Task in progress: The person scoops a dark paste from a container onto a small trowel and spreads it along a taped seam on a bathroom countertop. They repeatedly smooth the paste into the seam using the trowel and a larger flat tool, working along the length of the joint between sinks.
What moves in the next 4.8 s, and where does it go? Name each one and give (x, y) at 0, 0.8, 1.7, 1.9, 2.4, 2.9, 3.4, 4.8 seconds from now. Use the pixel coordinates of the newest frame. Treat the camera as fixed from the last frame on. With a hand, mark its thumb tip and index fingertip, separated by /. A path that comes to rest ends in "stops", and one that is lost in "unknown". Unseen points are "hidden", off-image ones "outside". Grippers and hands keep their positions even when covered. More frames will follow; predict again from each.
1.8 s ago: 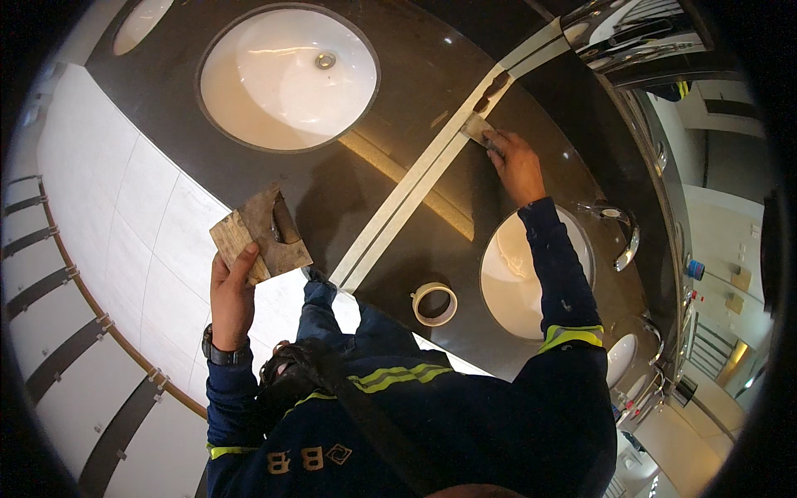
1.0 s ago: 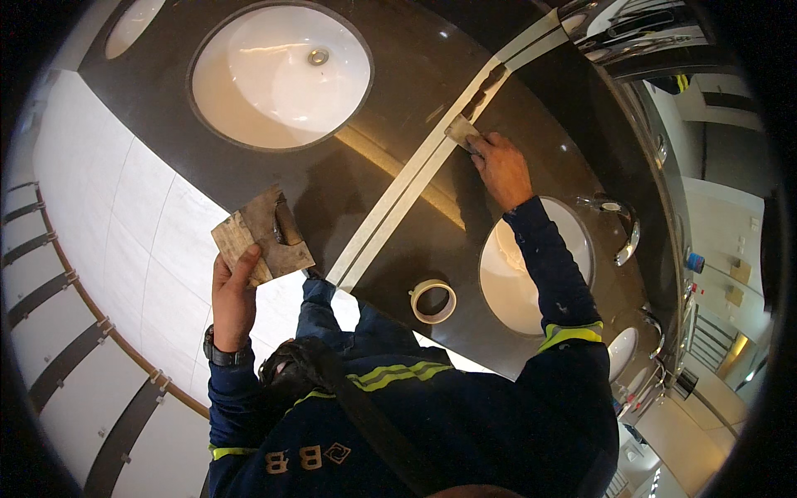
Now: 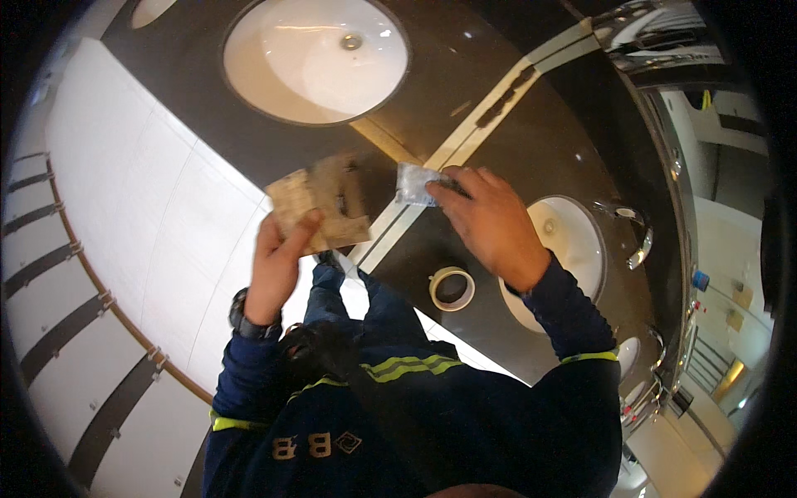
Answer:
wide scraper with wooden grip: (319, 207) (282, 217) (288, 225) (349, 214) (324, 220) (339, 229) (268, 230) (309, 262)
small metal putty knife: (425, 186) (486, 154) (457, 184) (420, 211) (420, 189) (402, 213) (449, 188) (375, 272)
left hand: (312, 215)/(313, 204) (272, 226)/(267, 215) (277, 232)/(278, 219) (326, 219)/(336, 203) (320, 226)/(329, 216) (335, 236)/(340, 229) (258, 239)/(257, 228) (280, 272)/(303, 233)
right hand: (456, 206)/(439, 183) (493, 177)/(491, 159) (467, 212)/(462, 187) (425, 246)/(417, 205) (452, 225)/(430, 189) (442, 239)/(413, 209) (461, 214)/(456, 189) (374, 305)/(366, 262)

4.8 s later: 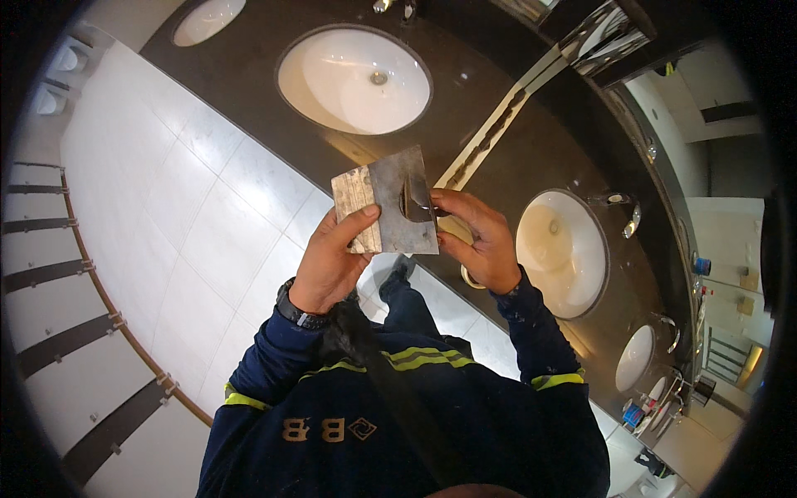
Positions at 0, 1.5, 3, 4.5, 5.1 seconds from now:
wide scraper with wooden grip: (386, 204) (150, 336) (375, 327) (261, 326) (269, 274)
small metal putty knife: (436, 208) (259, 353) (556, 254) (462, 200) (506, 220)
left hand: (366, 206)/(379, 187) (162, 374)/(155, 328) (349, 359)/(356, 297) (249, 350)/(246, 325) (243, 299)/(251, 267)
right hand: (434, 240)/(431, 197) (278, 377)/(288, 361) (568, 289)/(559, 292) (468, 216)/(466, 198) (513, 235)/(506, 218)

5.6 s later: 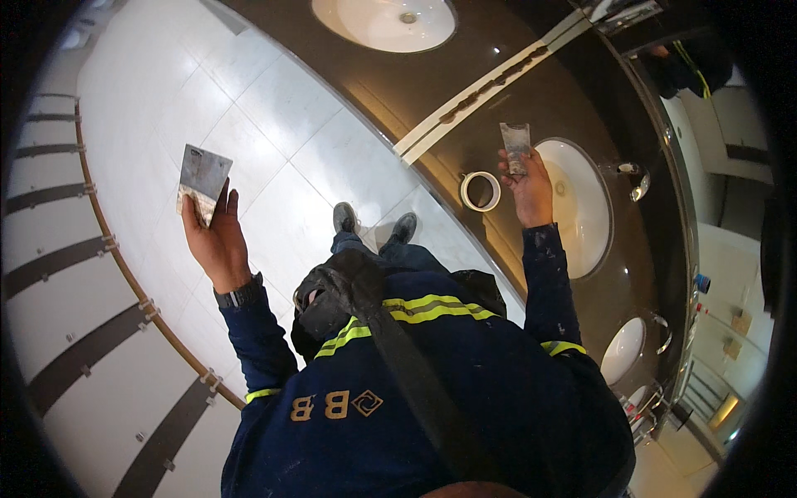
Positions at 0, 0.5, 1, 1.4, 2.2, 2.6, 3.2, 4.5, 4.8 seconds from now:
wide scraper with wooden grip: (203, 183) (201, 178) (204, 170) (210, 184) (206, 195) (215, 187) (227, 167) (342, 71) (346, 73)
small metal putty knife: (516, 146) (509, 159) (512, 159) (513, 152) (499, 144) (500, 144) (522, 147) (347, 79) (347, 83)
left hand: (182, 199)/(192, 176) (181, 192)/(190, 171) (183, 186)/(192, 164) (195, 197)/(204, 181) (197, 206)/(204, 188) (207, 197)/(216, 177) (206, 183)/(218, 165) (332, 81)/(344, 80) (331, 70)/(343, 79)
right hand: (523, 157)/(516, 144) (512, 169)/(507, 157) (515, 170)/(511, 159) (515, 164)/(512, 155) (504, 157)/(499, 148) (504, 158)/(499, 150) (529, 151)/(524, 149) (351, 110)/(362, 107) (379, 191)/(383, 186)

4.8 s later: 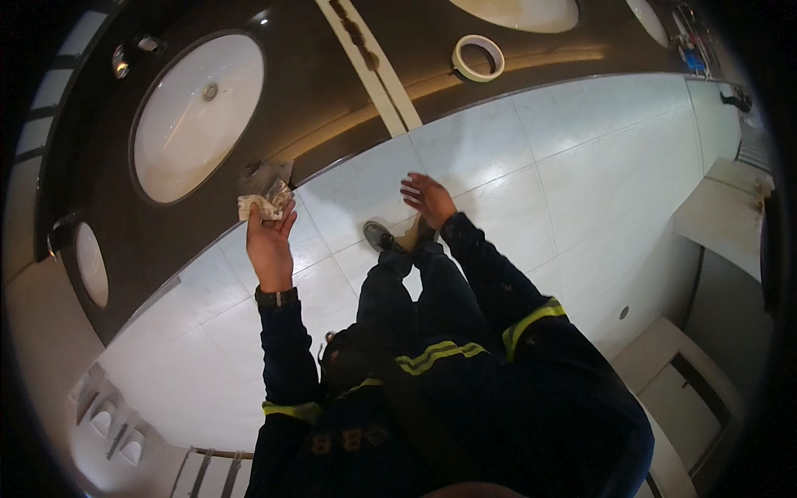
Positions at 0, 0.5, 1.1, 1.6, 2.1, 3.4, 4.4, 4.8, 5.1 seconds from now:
wide scraper with wooden grip: (261, 190) (261, 193) (261, 193) (261, 193) (261, 193) (261, 193) (248, 207) (337, 192) (403, 170)
small metal putty knife: (275, 192) (270, 185) (270, 185) hidden hidden hidden (254, 196) (349, 175) (418, 156)
left hand: (252, 207)/(266, 193) (286, 241)/(314, 237) (357, 132)/(357, 113) (346, 103)/(337, 77) (351, 97)/(354, 73) (344, 108)/(340, 83) (263, 208)/(272, 189) (371, 191)/(376, 176) (417, 180)/(418, 170)
right hand: (412, 181)/(406, 174) (398, 139)/(396, 131) (402, 142)/(396, 135) (400, 126)/(396, 121) (403, 132)/(397, 124) (423, 142)/(419, 133) (476, 100)/(474, 96) (418, 178)/(428, 161) (426, 171)/(437, 158)

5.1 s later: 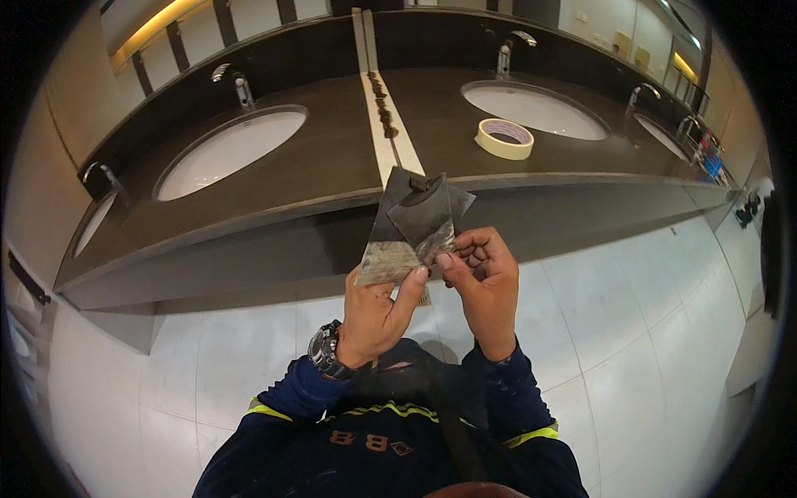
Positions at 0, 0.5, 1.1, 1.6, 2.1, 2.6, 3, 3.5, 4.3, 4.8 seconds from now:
wide scraper with wooden grip: (401, 230) (426, 214) (436, 221) (439, 248) (474, 249) (475, 252) (450, 217) (418, 220) (424, 247) (275, 34)
small metal putty knife: (427, 222) (499, 274) (517, 254) (506, 244) (526, 244) (523, 259) (541, 267) (515, 239) (503, 198) (435, 95)
left hand: (421, 270)/(426, 264) (425, 256)/(440, 256) (445, 265)/(436, 245) (444, 283)/(441, 263) (448, 264)/(460, 245) (449, 266)/(461, 241) (440, 258)/(438, 204) (418, 265)/(413, 219) (402, 271)/(426, 224) (286, 39)/(267, 45)
right hand: (437, 257)/(456, 249) (520, 287)/(510, 274) (539, 277)/(539, 253) (529, 261)/(528, 244) (537, 277)/(545, 247) (537, 287)/(533, 254) (560, 283)/(551, 271) (540, 255)/(526, 243) (537, 207)/(517, 193) (460, 77)/(456, 77)

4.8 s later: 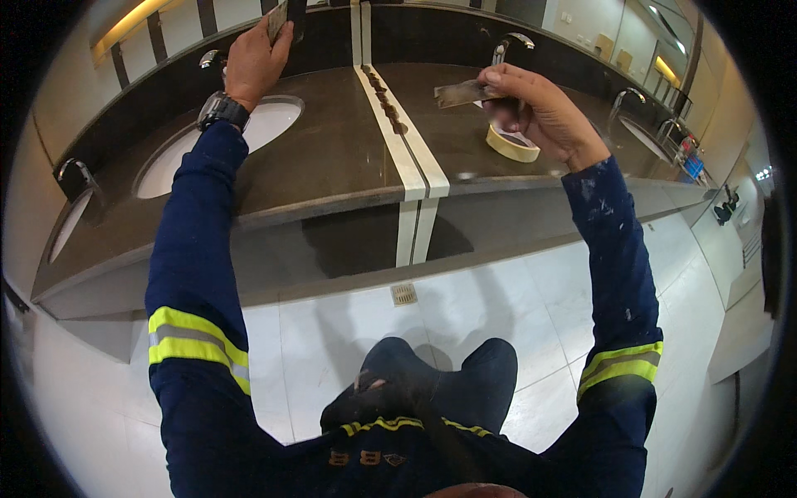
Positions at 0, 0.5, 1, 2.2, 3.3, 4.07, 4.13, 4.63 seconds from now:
wide scraper with wooden grip: (285, 16) (272, 36) (267, 42) (276, 36) (279, 28) (278, 29) (275, 26) (288, 21)
small metal putty knife: (464, 93) (423, 95) (400, 123) (403, 140) (387, 68) (404, 162) (398, 158) (373, 7)
left hand: (297, 21)/(274, 28) (285, 33)/(277, 34) (279, 33)/(267, 38) (279, 29)/(266, 32) (287, 30)/(269, 34) (287, 32)/(270, 34) (283, 33)/(266, 35) (293, 31)/(279, 30)
right hand: (488, 78)/(480, 77) (410, 93)/(423, 88) (382, 110)/(398, 101) (360, 130)/(368, 116) (389, 93)/(405, 83) (365, 148)/(379, 139) (357, 142)/(371, 135) (389, 24)/(384, 20)

